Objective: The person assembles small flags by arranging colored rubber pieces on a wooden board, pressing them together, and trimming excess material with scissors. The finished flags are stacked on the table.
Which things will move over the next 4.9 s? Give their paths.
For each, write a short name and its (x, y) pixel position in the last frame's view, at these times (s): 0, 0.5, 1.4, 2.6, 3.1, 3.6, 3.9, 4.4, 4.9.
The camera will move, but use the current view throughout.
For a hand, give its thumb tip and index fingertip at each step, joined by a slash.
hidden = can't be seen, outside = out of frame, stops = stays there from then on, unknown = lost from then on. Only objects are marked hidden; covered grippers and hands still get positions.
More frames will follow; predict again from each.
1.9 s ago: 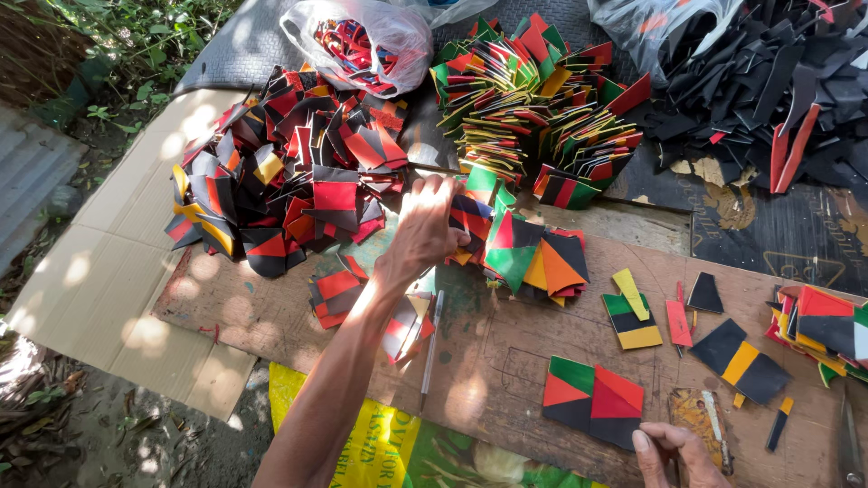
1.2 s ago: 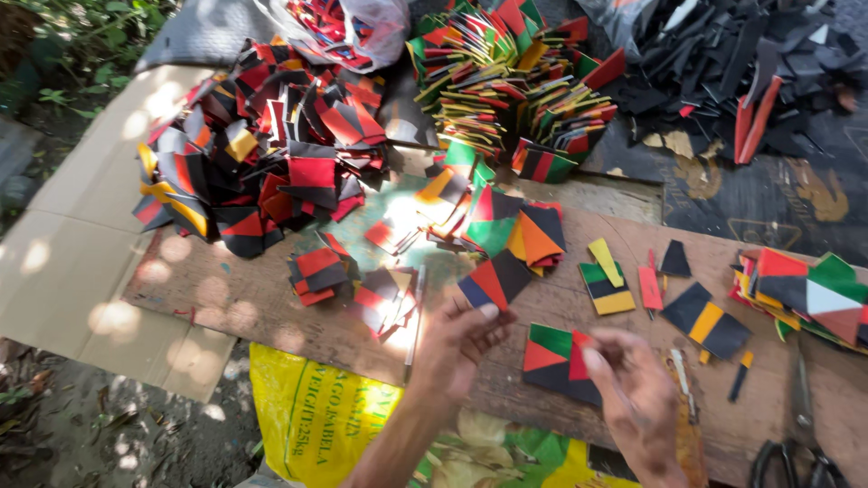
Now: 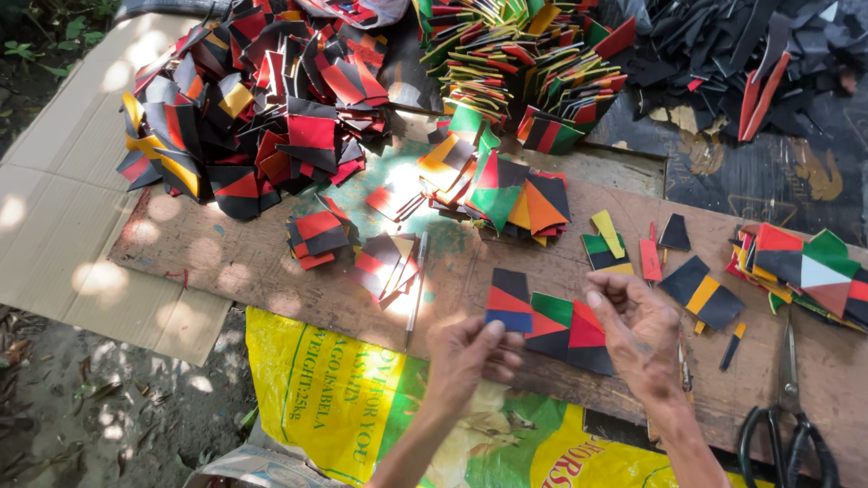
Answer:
blue, red and black rubber piece: (510, 301) (501, 311) (501, 311) (526, 312) (533, 311) (538, 315) (543, 314) (550, 313) (551, 313)
left hand: (498, 325)/(510, 328) (463, 330)/(462, 344) (468, 266)/(490, 219) (497, 347)/(513, 279) (489, 339)/(508, 277) (491, 344)/(515, 282) stops
right hand: (590, 299)/(590, 280) (597, 342)/(598, 324) (554, 358)/(554, 327) (544, 362)/(546, 318) (674, 337)/(680, 318) (552, 373)/(560, 314) stops

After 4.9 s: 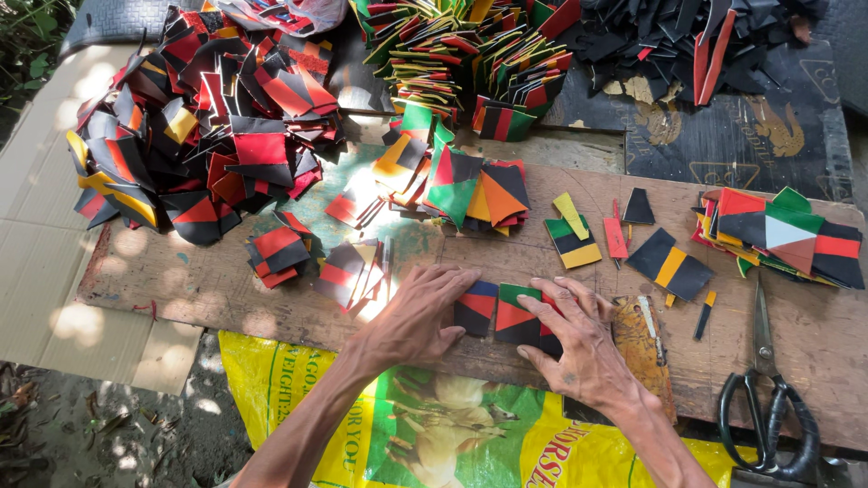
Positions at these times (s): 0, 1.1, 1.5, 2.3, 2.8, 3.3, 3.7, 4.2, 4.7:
blue, red and black rubber piece: (475, 308) (501, 288) stops
worn orange-brown rectangular template: (643, 357) (643, 357) (682, 365) (454, 257) (494, 300) (519, 320) (525, 321) (522, 323) (518, 322)
left hand: (458, 334)/(476, 269) (401, 320)/(396, 300) (413, 314)/(409, 294) (413, 266)/(404, 234) (452, 293)/(452, 268) (481, 308)/(480, 283) (487, 308)/(479, 281) (465, 296)/(453, 273) (457, 307)/(453, 271)
right hand: (522, 357)/(523, 301) (640, 393)/(709, 363) (696, 391)/(692, 372) (566, 361)/(588, 292) (569, 358)/(595, 297) (588, 349)/(588, 336) (589, 350)/(591, 325) (582, 350)/(578, 328) (574, 347)/(571, 326)

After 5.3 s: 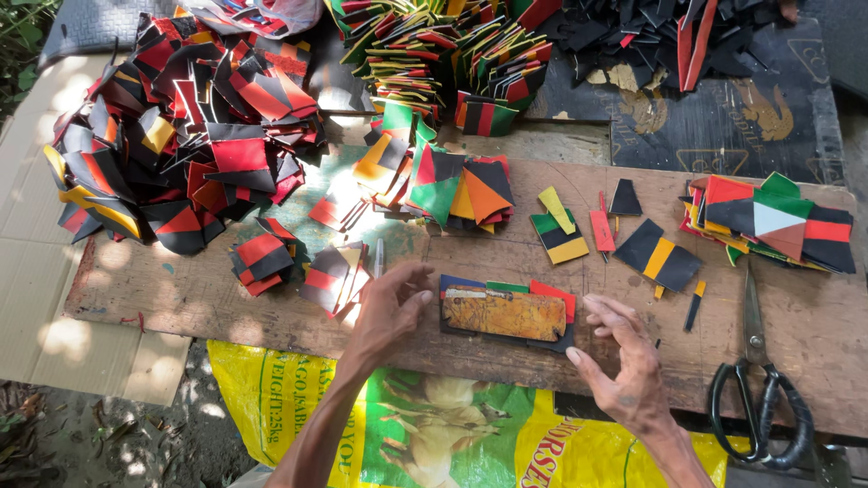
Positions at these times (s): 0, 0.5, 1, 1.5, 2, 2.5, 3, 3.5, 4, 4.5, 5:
left hand: (426, 293)/(432, 268) (425, 312)/(431, 284) (468, 331)/(480, 287) (470, 326)/(484, 290) (439, 287)/(452, 264) (454, 319)/(458, 273) (453, 319)/(466, 291) (452, 321)/(467, 294) (444, 313)/(466, 291) (419, 283)/(430, 258) (453, 330)/(460, 285)
right hand: (571, 352)/(587, 298) (565, 352)/(577, 298) (564, 364)/(581, 284) (563, 358)/(570, 299) (564, 355)/(558, 317) (562, 342)/(553, 316) (591, 313)/(564, 304) (596, 315)/(566, 307) (558, 327)/(549, 311) (522, 349)/(522, 320) (520, 347)/(517, 322)

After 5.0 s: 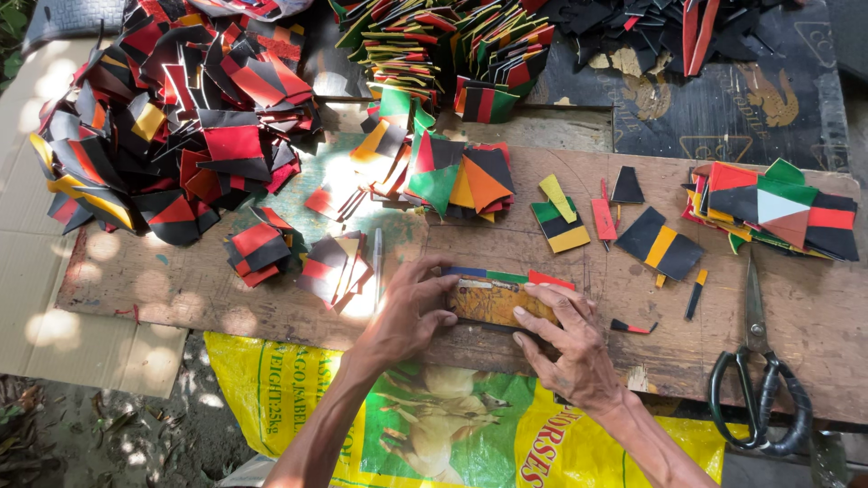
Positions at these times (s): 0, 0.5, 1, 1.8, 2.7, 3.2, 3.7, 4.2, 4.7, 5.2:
left hand: (453, 324)/(460, 279) (453, 313)/(461, 279) (454, 318)/(466, 279) (451, 313)/(466, 274) (443, 303)/(462, 273) (443, 301)/(458, 275) (453, 306)/(459, 274) (450, 308)/(459, 276) (433, 294)/(452, 255) (429, 300)/(437, 259)
right hand: (521, 341)/(518, 316) (532, 336)/(519, 315) (571, 312)/(532, 318) (552, 344)/(537, 310) (563, 326)/(537, 307) (562, 325)/(539, 307) (586, 301)/(539, 304) (573, 325)/(538, 311) (572, 333)/(541, 310) (554, 347)/(500, 306)

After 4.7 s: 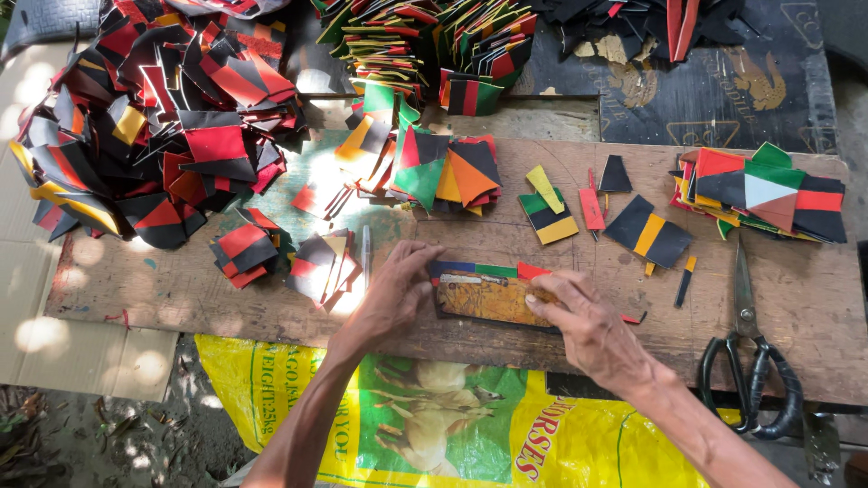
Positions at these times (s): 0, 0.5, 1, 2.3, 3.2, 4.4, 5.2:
left hand: (424, 289)/(441, 249) (420, 296)/(426, 253) (430, 284)/(432, 257) (430, 263)/(437, 265) (449, 288)/(468, 267) (480, 297)/(527, 294) (475, 304)/(520, 279)
right hand: (565, 322)/(533, 301) (547, 337)/(492, 298) (517, 330)/(497, 310) (502, 345)/(469, 295) (515, 337)/(488, 303) (559, 332)/(564, 280) (546, 339)/(538, 313)

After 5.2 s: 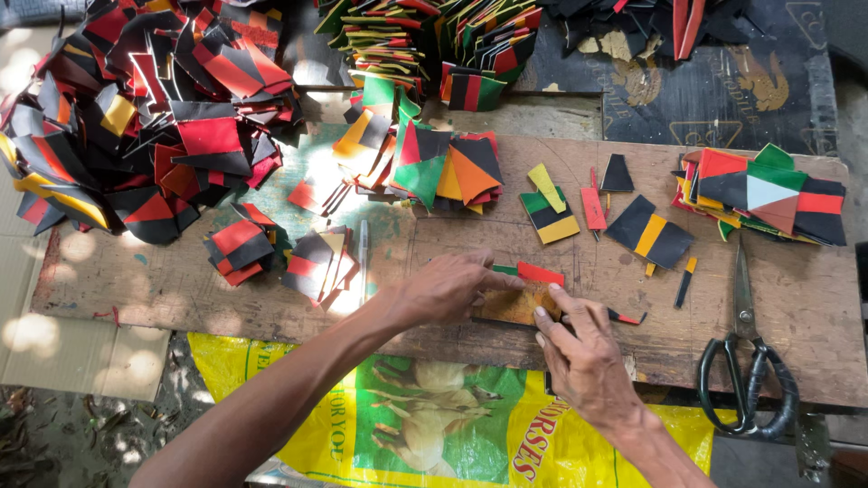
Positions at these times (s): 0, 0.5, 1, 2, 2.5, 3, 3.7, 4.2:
white ballpoint pen: (364, 271) (364, 271) (364, 271) (465, 271) (457, 257) (430, 245) (481, 323) (419, 269)
left hand: (476, 303)/(522, 280) (467, 307)/(494, 255) (374, 305)/(352, 302) (440, 302)/(448, 263) (441, 288)/(436, 265) (441, 288)/(436, 273) (445, 331)/(453, 308) (415, 309)/(419, 269)
right hand: (546, 340)/(539, 315) (507, 346)/(492, 296) (495, 347)/(465, 290) (495, 349)/(469, 294) (494, 346)/(480, 298) (500, 338)/(483, 297) (496, 342)/(482, 304) (494, 351)/(464, 293)

